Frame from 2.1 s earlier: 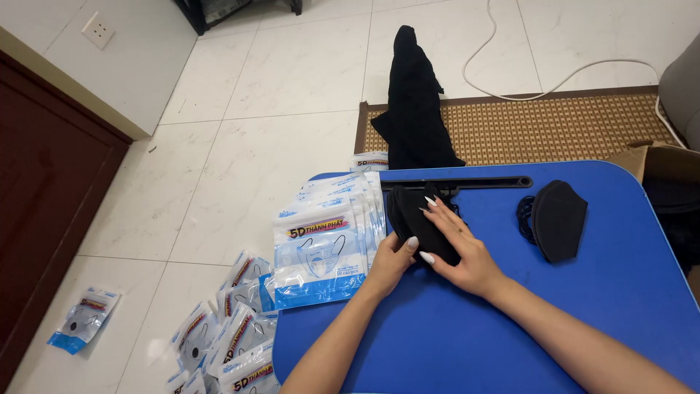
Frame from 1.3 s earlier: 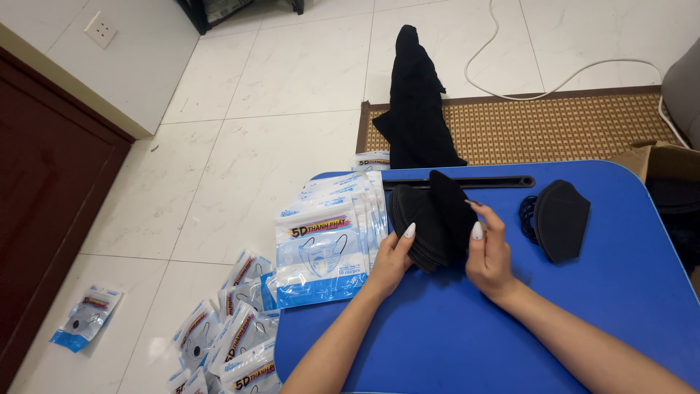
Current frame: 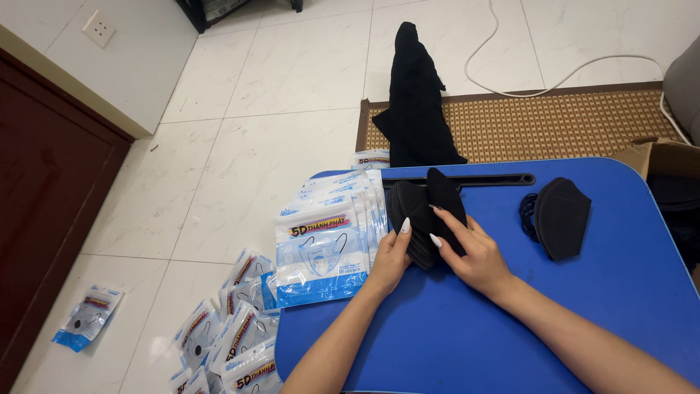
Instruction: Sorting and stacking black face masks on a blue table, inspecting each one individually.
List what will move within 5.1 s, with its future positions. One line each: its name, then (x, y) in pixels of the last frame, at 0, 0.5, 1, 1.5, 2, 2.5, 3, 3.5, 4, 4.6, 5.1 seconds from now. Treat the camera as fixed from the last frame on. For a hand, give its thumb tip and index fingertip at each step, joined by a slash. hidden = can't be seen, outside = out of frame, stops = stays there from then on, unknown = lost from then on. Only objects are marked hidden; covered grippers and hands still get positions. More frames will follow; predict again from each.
right hand: (436, 237)/(433, 209) (436, 238)/(423, 209) (460, 234)/(449, 205) (427, 247)/(430, 210) (442, 236)/(434, 209) (439, 237)/(428, 216) (426, 252)/(430, 211) (424, 253)/(431, 209) (457, 233)/(450, 202) (444, 237)/(462, 199) (422, 253)/(421, 217)

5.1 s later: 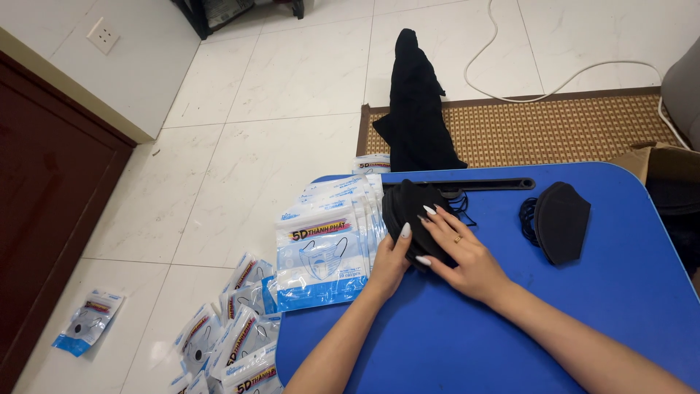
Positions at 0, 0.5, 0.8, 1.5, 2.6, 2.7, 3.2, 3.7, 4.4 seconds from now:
left hand: (409, 225)/(419, 217) (436, 249)/(429, 219) (432, 239)/(429, 215) (410, 232)/(418, 221) (399, 237)/(419, 239) (401, 236)/(421, 239) (393, 235)/(414, 237) (406, 232)/(419, 231) (405, 237)/(419, 240)
right hand: (421, 256)/(420, 221) (442, 238)/(454, 195) (444, 236)/(457, 192) (425, 256)/(428, 220) (453, 240)/(452, 204) (451, 240)/(462, 203) (447, 239)/(427, 228) (447, 243)/(424, 225) (432, 249)/(425, 226)

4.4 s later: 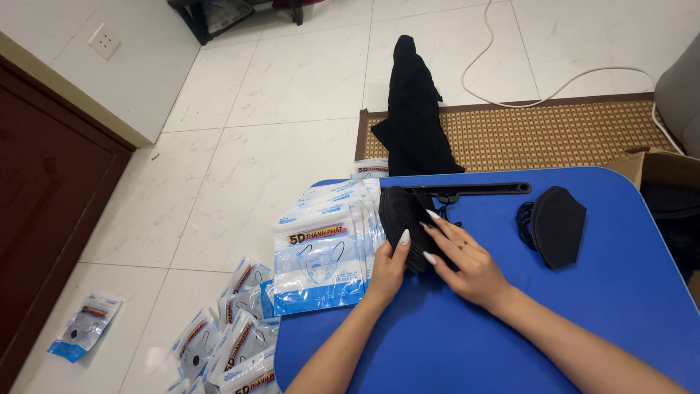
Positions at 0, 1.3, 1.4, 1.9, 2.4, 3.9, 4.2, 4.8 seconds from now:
right hand: (430, 252)/(424, 228) (426, 257)/(430, 218) (428, 259)/(433, 220) (449, 242)/(451, 210) (429, 258)/(432, 222) (456, 249)/(458, 223) (437, 255)/(442, 217) (429, 256)/(429, 222)

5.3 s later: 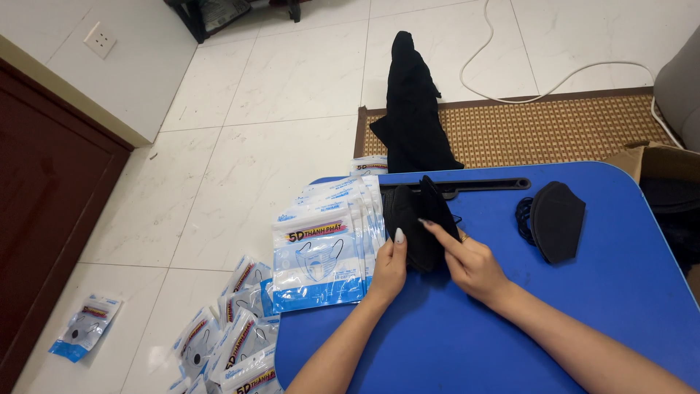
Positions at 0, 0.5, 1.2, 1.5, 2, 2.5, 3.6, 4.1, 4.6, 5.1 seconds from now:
left hand: (397, 241)/(415, 240) (399, 241)/(420, 238) (400, 241)/(419, 243) (401, 237)/(419, 248) (400, 236)/(416, 248) (397, 237)/(417, 244) (403, 234)/(413, 253) (402, 234)/(412, 253) (399, 235)/(415, 251) (412, 233)/(419, 234)
right hand: (444, 245)/(426, 224) (432, 248)/(427, 219) (425, 258)/(428, 218) (431, 249)/(426, 214) (439, 244)/(422, 222) (416, 266)/(421, 222) (434, 252)/(423, 232) (433, 251)/(430, 220) (441, 250)/(451, 207) (431, 260)/(451, 208)

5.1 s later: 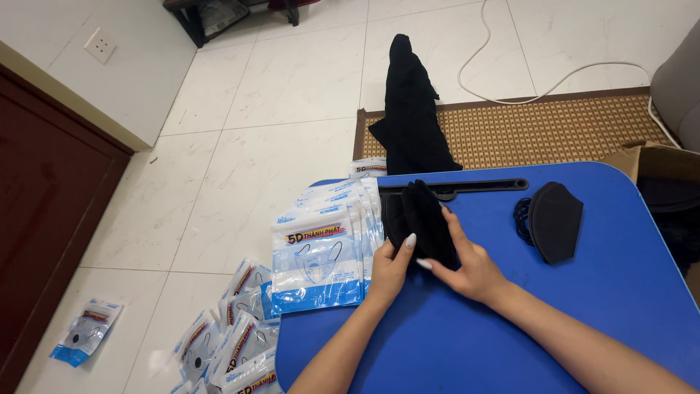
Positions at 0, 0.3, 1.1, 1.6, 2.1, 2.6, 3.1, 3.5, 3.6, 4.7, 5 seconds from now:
stack of black face masks: (423, 224) (426, 221) (412, 216) (403, 220) (401, 229) (406, 230) (413, 232) (417, 239) (423, 233) (428, 223) (427, 221)
left hand: (411, 236)/(418, 237) (406, 237)/(418, 241) (412, 217)/(408, 202) (408, 226)/(403, 216) (411, 236)/(403, 221) (423, 240)/(411, 218) (416, 240)/(405, 230) (425, 253)/(424, 232) (422, 254)/(421, 231) (417, 257)/(388, 203) (408, 260)/(380, 199)
right hand: (430, 263)/(450, 211) (432, 258)/(458, 194) (428, 271)/(420, 239) (432, 209)/(421, 187) (381, 257)/(387, 222) (383, 252)/(385, 214) (391, 247)/(399, 222) (407, 245)/(411, 224) (414, 231)/(412, 209) (424, 188)/(425, 189) (428, 185)/(429, 186)

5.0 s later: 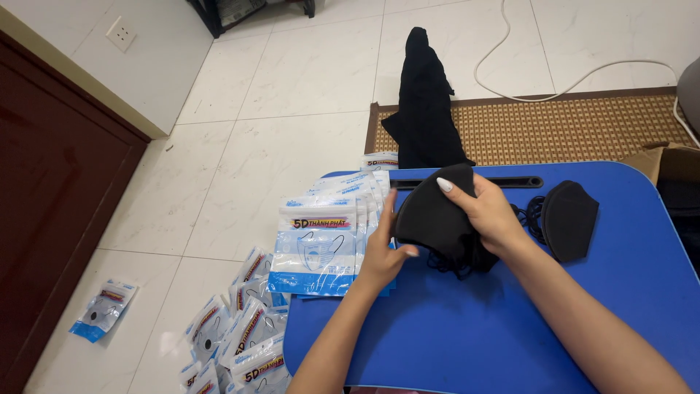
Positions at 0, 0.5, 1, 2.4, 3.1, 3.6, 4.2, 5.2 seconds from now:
stack of black face masks: (437, 216) (437, 221) (413, 211) (489, 206) (490, 208) (504, 205) (406, 244) (407, 254)
white and blue plastic mask pouch: (316, 245) (316, 245) (316, 245) (311, 256) (321, 260) (341, 256) stops
left hand: (417, 254)/(391, 193) (416, 230)/(421, 221) (413, 239)/(415, 237) (261, 258)/(260, 266) (281, 258)/(280, 255) (301, 303)/(326, 292) (367, 278)/(361, 258) (367, 279)/(366, 277)
right hand: (440, 180)/(441, 181) (431, 199)/(433, 190) (419, 223)/(417, 196) (493, 206)/(484, 208) (493, 209)/(482, 211) (508, 209)/(494, 201) (411, 245)/(396, 238) (411, 248)/(398, 247)

